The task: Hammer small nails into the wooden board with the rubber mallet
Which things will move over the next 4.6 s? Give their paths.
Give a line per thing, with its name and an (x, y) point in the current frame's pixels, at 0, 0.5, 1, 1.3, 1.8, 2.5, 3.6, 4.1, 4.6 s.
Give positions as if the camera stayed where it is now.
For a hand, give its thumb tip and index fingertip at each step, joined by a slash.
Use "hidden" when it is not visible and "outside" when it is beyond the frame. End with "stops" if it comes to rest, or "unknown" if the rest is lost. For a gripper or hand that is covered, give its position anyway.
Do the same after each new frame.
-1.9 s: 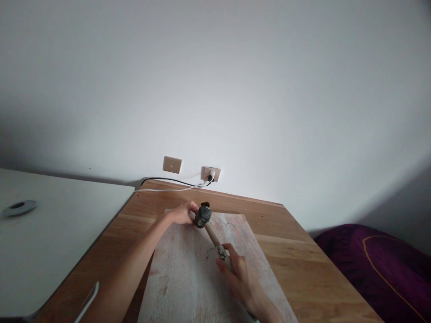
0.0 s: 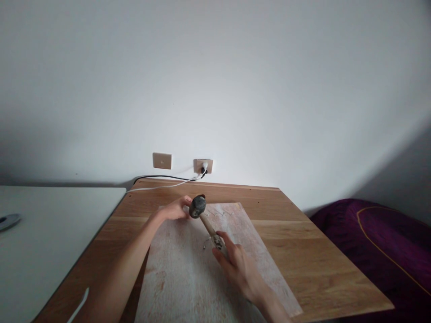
black rubber mallet with pale wooden handle: (218, 241) (218, 241) (216, 241) (218, 240) (217, 241) (219, 240) (219, 241) (217, 240) (238, 253)
left hand: (192, 219)/(195, 212) (190, 219)/(194, 213) (191, 218)/(194, 215) (190, 218)/(195, 212) (190, 218)/(194, 213) (193, 219)/(196, 212) (194, 219)/(195, 212) (193, 221)/(197, 208) (195, 209)/(194, 203)
right hand: (217, 248)/(217, 234) (218, 250)/(218, 235) (216, 246)/(215, 234) (218, 249)/(217, 235) (217, 247)/(215, 235) (218, 247)/(217, 234) (218, 247)/(217, 234) (217, 246)/(216, 234) (239, 262)/(236, 246)

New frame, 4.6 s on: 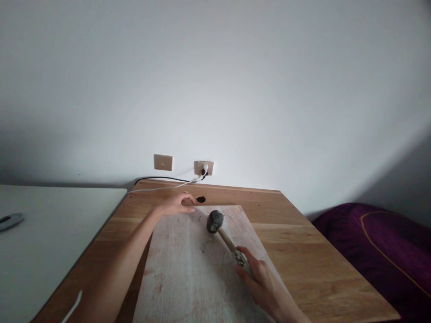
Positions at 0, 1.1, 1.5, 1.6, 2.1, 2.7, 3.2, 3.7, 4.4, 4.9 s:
black rubber mallet with pale wooden handle: (238, 257) (239, 259) (240, 259) (239, 258) (239, 257) (239, 258) (238, 257) (234, 252) (219, 237) (212, 235)
small metal nail: (203, 249) hidden hidden hidden (184, 216) (189, 216) stops
left hand: (195, 211)/(194, 205) (188, 242)/(202, 242) (188, 240)/(192, 243) (187, 238)/(190, 240) (182, 217)/(185, 219) (184, 217)/(191, 216) (186, 218)/(189, 216) (185, 218)/(186, 219) (187, 218)/(186, 218) (187, 223)/(186, 213)
right hand: (239, 266)/(236, 250) (239, 266)/(236, 250) (239, 264)/(234, 251) (240, 264)/(235, 250) (239, 265)/(236, 249) (239, 264)/(235, 250) (239, 264)/(236, 250) (232, 256)/(228, 248) (215, 237)/(212, 232) (209, 239)/(206, 233)

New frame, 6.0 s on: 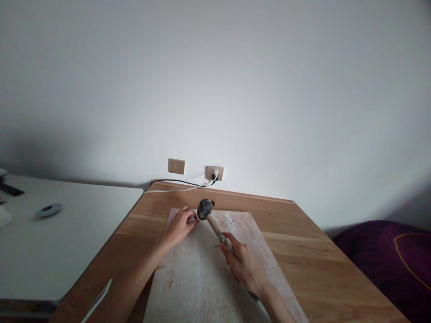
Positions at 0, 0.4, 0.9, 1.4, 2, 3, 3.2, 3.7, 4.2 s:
black rubber mallet with pale wooden handle: (224, 241) (226, 241) (225, 242) (221, 240) (226, 242) (250, 261) stops
small metal nail: (217, 246) (217, 246) (217, 246) (217, 246) (217, 246) hidden hidden (187, 214) (190, 217)
left hand: (196, 221)/(196, 220) (195, 220)/(197, 218) (196, 220)/(196, 221) (197, 224)/(195, 215) (194, 221)/(197, 220) (217, 249)/(224, 256) (209, 244)/(221, 249) (186, 214)/(190, 214) (188, 220)/(191, 221)
right hand: (222, 243)/(220, 236) (223, 242)/(220, 236) (222, 244)/(219, 237) (218, 243)/(215, 238) (224, 244)/(222, 237) (250, 264)/(246, 254) stops

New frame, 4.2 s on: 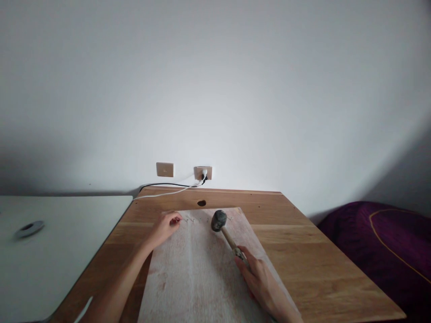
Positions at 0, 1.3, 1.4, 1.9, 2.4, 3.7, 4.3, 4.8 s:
black rubber mallet with pale wooden handle: (240, 255) (202, 236) (201, 237) (217, 257) (202, 238) (213, 252) (211, 249) (229, 270)
left hand: (179, 222)/(182, 223) (182, 225)/(180, 218) (182, 225)/(180, 218) (180, 222)/(180, 224) (184, 227)/(181, 217) (181, 221)/(181, 224) (175, 208)/(180, 212) (180, 213)/(179, 218)
right hand: (239, 257)/(235, 247) (199, 241)/(196, 238) (197, 241)/(194, 239) (214, 262)/(212, 252) (197, 243)/(195, 239) (210, 258)/(208, 247) (207, 252)/(204, 243) (223, 273)/(215, 263)

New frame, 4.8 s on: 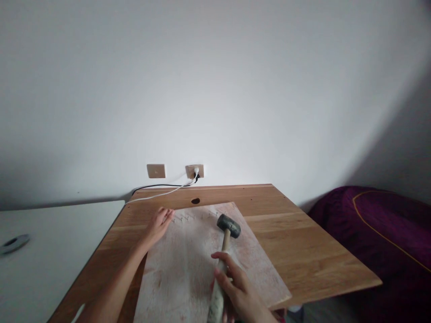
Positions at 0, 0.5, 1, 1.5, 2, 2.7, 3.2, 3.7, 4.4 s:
black rubber mallet with pale wooden handle: (223, 262) (300, 239) stops
whitewashed wooden board: (204, 253) (208, 254) (225, 250) (264, 238) (280, 231) (285, 229) stops
left hand: (173, 212)/(173, 218) (164, 209)/(161, 210) (175, 212)/(172, 208) (179, 224)/(179, 217) (179, 224)/(179, 217) (176, 218)/(178, 216) (185, 226)/(188, 232) stops
right hand: (215, 265)/(210, 257) (225, 311)/(217, 272) (250, 321)/(246, 258) (292, 292)/(284, 250) (314, 276)/(302, 242) (188, 233)/(191, 238) (186, 236)/(185, 236) stops

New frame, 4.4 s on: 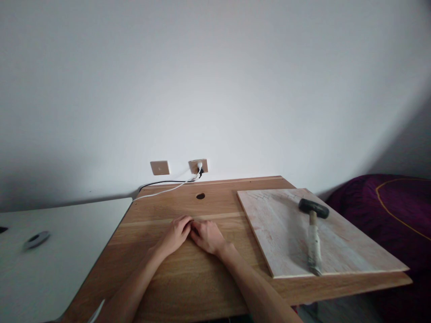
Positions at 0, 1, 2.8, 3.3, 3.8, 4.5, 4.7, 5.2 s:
whitewashed wooden board: (295, 223) (295, 223) hidden (285, 224) (268, 229) (242, 237) (220, 249) (209, 253)
left hand: (189, 224)/(194, 224) (188, 224)/(195, 224) (192, 223)/(194, 225) (192, 222)/(195, 221) (191, 223)/(195, 214) (193, 221)/(194, 213) (190, 220)/(190, 210) (182, 219)/(186, 218)

